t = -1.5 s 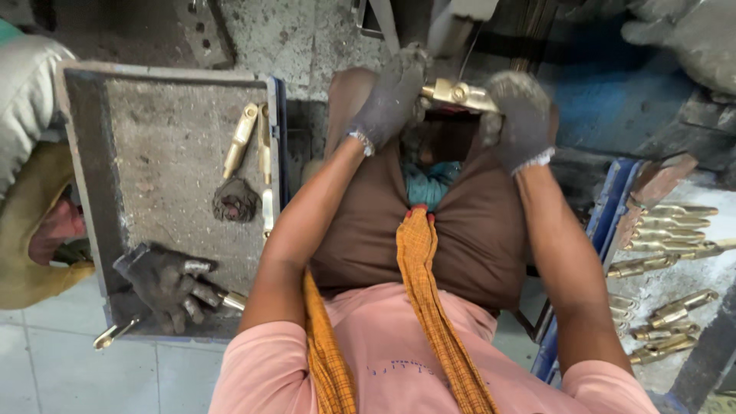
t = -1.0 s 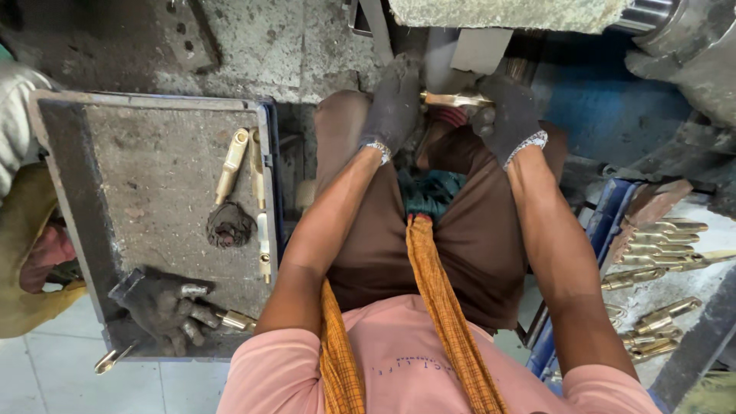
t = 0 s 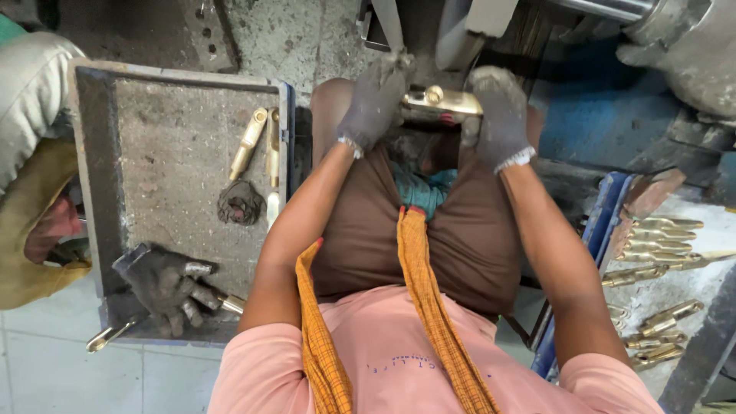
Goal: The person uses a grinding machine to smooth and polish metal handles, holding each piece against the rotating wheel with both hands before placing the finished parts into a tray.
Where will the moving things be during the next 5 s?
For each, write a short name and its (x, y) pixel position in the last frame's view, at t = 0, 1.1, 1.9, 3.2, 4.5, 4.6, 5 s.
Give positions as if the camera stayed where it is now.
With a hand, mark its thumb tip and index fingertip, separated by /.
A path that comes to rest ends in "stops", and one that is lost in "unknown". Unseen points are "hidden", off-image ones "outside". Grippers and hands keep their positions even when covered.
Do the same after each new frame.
brass handle: (443, 102) (468, 145) (447, 106) (445, 120) (457, 200) (458, 192) (447, 111)
left hand: (403, 82)/(406, 75) (428, 162)/(431, 152) (431, 92)/(441, 94) (428, 100)/(432, 112) (448, 166)/(471, 150) (447, 155)/(469, 143) (429, 95)/(438, 97)
right hand: (481, 84)/(476, 86) (466, 169)/(462, 157) (443, 131)/(443, 133) (435, 135)/(430, 122) (422, 251)/(435, 210) (430, 239)/(437, 201) (443, 115)/(436, 131)

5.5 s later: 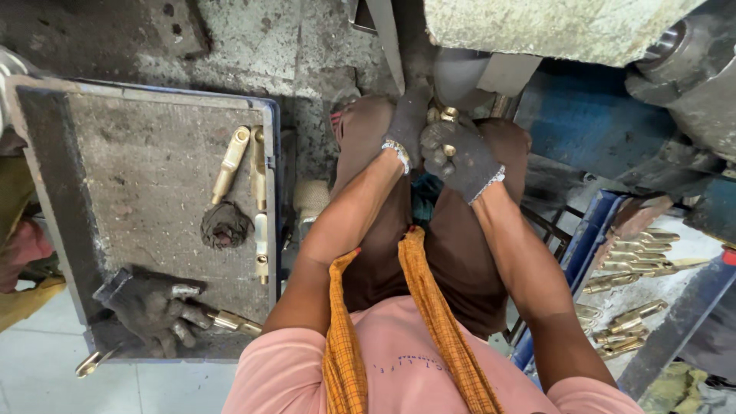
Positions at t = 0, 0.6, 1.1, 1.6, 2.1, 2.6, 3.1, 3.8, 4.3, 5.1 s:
brass handle: (449, 116) (460, 199) (466, 180) (456, 120) (450, 111) (447, 119) (420, 146) (632, 290) (627, 266) hidden
reddish polishing compound bar: (644, 214) (644, 214) (644, 214) (644, 214) (644, 214) (644, 214) (644, 214) (644, 214) (644, 214) (560, 169)
left hand: (429, 84)/(445, 93) (452, 169)/(470, 158) (456, 140)/(468, 134) (433, 93)/(446, 110) (432, 90)/(438, 104) (417, 113)/(421, 108) (412, 115)/(412, 101) (412, 151)/(403, 132) (408, 148)/(396, 130) (436, 137)/(438, 125)
right hand: (453, 114)/(436, 120) (441, 228)/(440, 211) (443, 230)/(445, 198) (452, 125)/(441, 123) (442, 118)/(439, 117) (444, 144)/(441, 150) (412, 185)/(412, 179) (616, 279)/(636, 291) (604, 263)/(640, 281) (555, 162)/(585, 140)

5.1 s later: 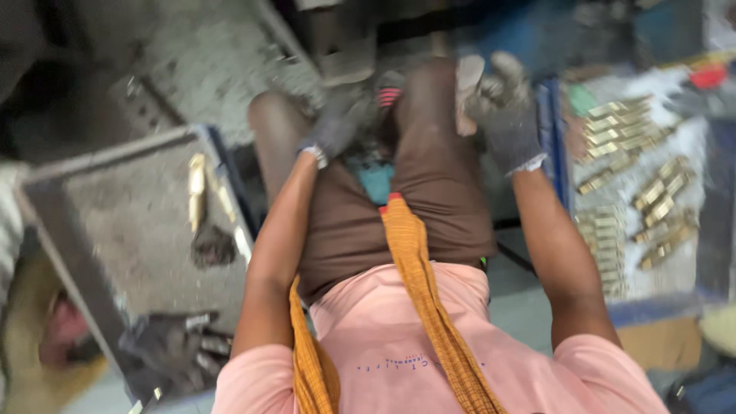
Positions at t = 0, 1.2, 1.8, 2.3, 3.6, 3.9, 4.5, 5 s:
reddish polishing compound bar: (469, 92) (385, 78) (583, 75) (615, 101) stops
dark crumpled rag: (213, 246) (213, 246) (213, 246) (213, 246) (126, 280) hidden hidden hidden
left hand: (366, 111)/(369, 101) (360, 92)/(363, 96) (382, 119)/(376, 116) (370, 122)/(370, 108) (141, 266)/(120, 273) (142, 238)/(109, 242) (171, 215)/(159, 214) (162, 205)/(145, 202)
right hand: (471, 92)/(491, 61) (387, 81)/(391, 65) (577, 66)/(621, 58) (540, 96)/(572, 67) (336, 160)/(339, 141) (337, 161)/(338, 142) (333, 158)/(333, 142) (332, 148)/(341, 126)

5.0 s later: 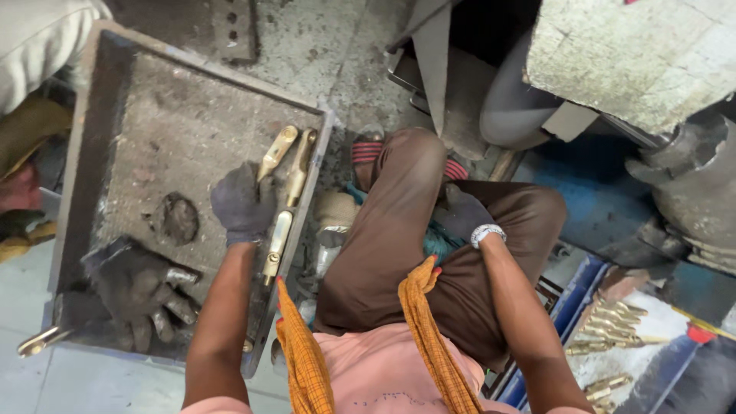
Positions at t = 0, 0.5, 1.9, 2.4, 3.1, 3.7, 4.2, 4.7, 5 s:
brass handle: (276, 153) (276, 153) (276, 153) (276, 153) (267, 143) (262, 136) (254, 136) (456, 199) (496, 241)
dark crumpled rag: hidden hidden hidden hidden hidden hidden hidden (402, 160) (451, 181)
left hand: (269, 177)/(256, 167) (274, 187)/(261, 178) (269, 187)/(259, 166) (273, 185)/(259, 162) (262, 171)/(225, 159) (246, 136)/(215, 110) (253, 138)/(230, 117) (426, 186)/(421, 158) (474, 216)/(476, 189)
right hand: (433, 210)/(446, 195) (435, 216)/(443, 196) (438, 211)/(445, 193) (440, 206)/(447, 191) (441, 205)/(449, 190) (441, 207)/(449, 190) (443, 205)/(449, 191) (485, 232)/(502, 205) (505, 267)/(526, 251)

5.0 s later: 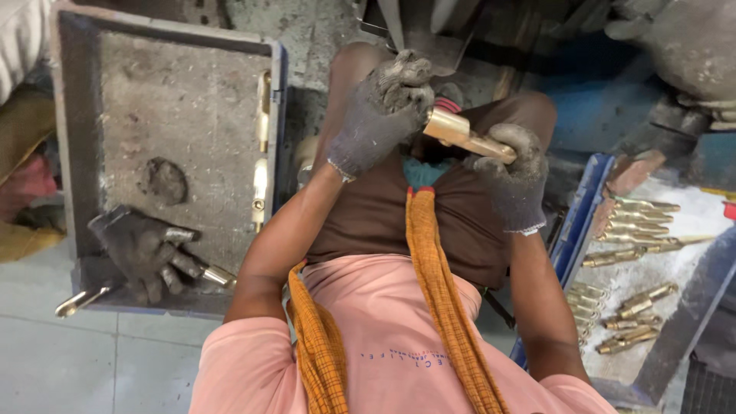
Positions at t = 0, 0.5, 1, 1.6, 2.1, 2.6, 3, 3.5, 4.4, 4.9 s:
brass handle: (467, 136) (457, 138) (446, 81) (443, 61) (438, 64) (444, 59) (438, 85) (432, 49) (416, 53) (411, 56)
dark crumpled rag: (403, 78) (395, 79) (393, 44) (390, 27) (394, 29) (396, 18) (376, 33) outside stops
left hand: (424, 105)/(423, 75) (412, 101)/(418, 93) (402, 48)/(406, 51) (399, 25)/(403, 27) (405, 38)/(405, 34) (407, 24)/(405, 27) (395, 52)/(390, 26) (393, 21)/(372, 15) (387, 13)/(374, 9) (381, 18)/(366, 14)
right hand: (475, 158)/(495, 134) (465, 155)/(492, 134) (457, 96)/(468, 77) (448, 68)/(458, 49) (457, 89)/(458, 71) (462, 47)/(466, 58) (445, 103)/(451, 83) (440, 65)/(449, 42) (438, 65)/(434, 55) (443, 59)/(438, 60)

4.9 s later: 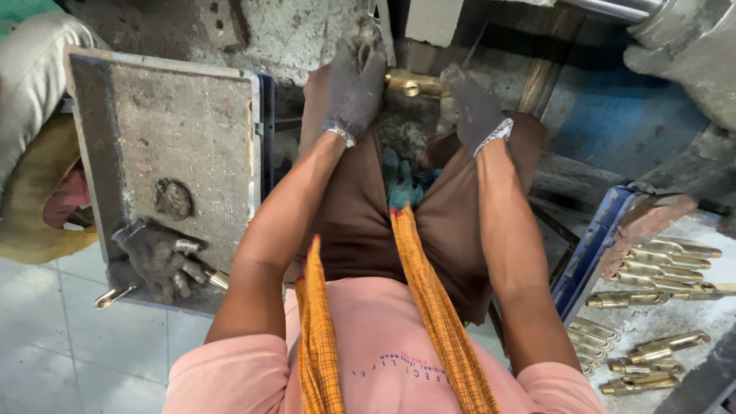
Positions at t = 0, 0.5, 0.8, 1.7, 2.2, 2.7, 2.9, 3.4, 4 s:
brass handle: (415, 84) (427, 92) (441, 92) (431, 76) (428, 76) (446, 130) (458, 144) (464, 77) (468, 79)
dark crumpled rag: (367, 38) (373, 47) (376, 50) (371, 34) (372, 34) (382, 65) (400, 78) (409, 41) (412, 41)
left hand: (374, 59)/(363, 52) (395, 61)/(387, 53) (396, 64)/(377, 60) (384, 47)/(386, 38) (385, 53)/(374, 51) (398, 82)/(399, 75) (412, 94)/(417, 83) (422, 40)/(425, 46) (425, 60)/(431, 45)
right hand: (452, 80)/(448, 81) (456, 114)/(461, 97) (449, 108)/(459, 84) (444, 86)/(448, 73) (466, 66)/(461, 78) (455, 140)/(469, 122) (461, 158)/(486, 137) (464, 88)/(475, 71) (467, 88)/(478, 70)

